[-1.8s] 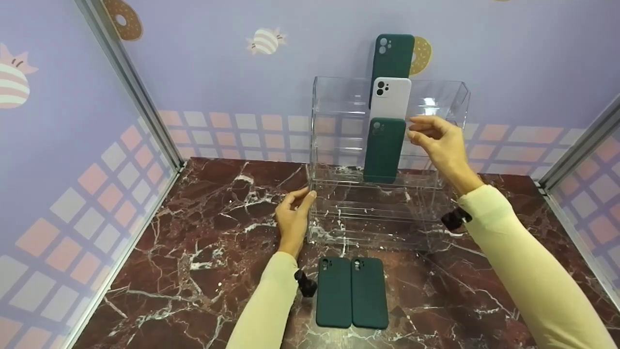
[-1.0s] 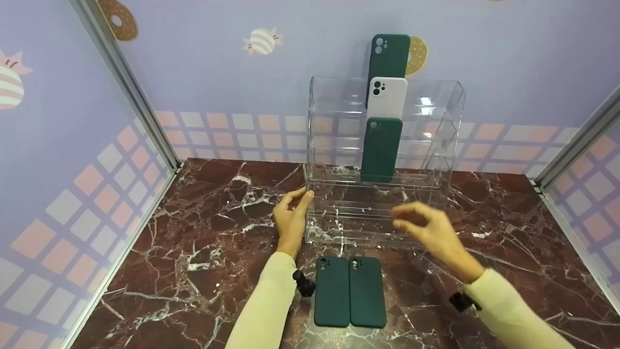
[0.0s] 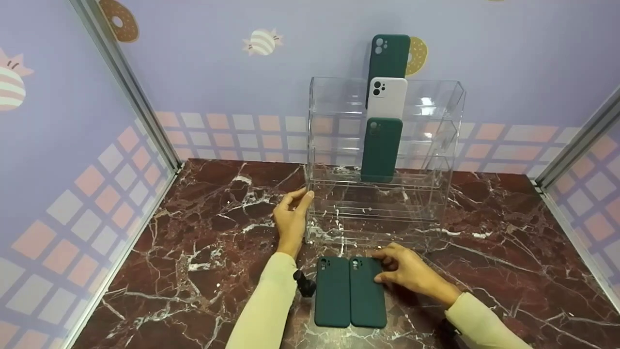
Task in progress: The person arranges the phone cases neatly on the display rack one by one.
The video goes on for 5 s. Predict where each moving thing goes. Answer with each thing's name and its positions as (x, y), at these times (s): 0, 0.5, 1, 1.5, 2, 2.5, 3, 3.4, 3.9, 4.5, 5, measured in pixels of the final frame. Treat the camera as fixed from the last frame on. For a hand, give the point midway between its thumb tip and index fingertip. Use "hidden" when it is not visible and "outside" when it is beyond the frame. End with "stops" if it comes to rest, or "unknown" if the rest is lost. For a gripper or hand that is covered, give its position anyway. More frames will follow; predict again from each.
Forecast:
dark green phone case: (367, 292) (367, 292) (369, 294) (374, 280) (388, 242) (387, 203) (383, 184) (384, 175) (377, 182) stops
right hand: (368, 262) (369, 264) (373, 264) (381, 245) (401, 210) (402, 175) (398, 156) (398, 148) (389, 156) (392, 159) (387, 185)

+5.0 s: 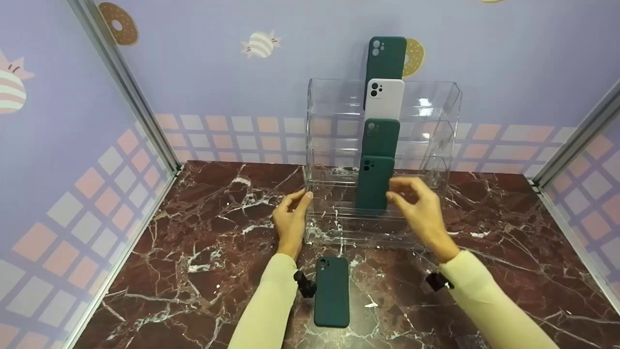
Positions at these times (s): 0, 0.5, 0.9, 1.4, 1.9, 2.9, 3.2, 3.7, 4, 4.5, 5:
dark green phone case: (331, 292) (331, 292) (331, 292) (331, 292) (331, 292) (336, 298) (338, 297) (356, 275) (364, 250) (373, 218) (373, 213)
right hand: (385, 186) (359, 228) (345, 248) (337, 262) (338, 265) (339, 271) (342, 267) (360, 239) (372, 221) (388, 193) (386, 188)

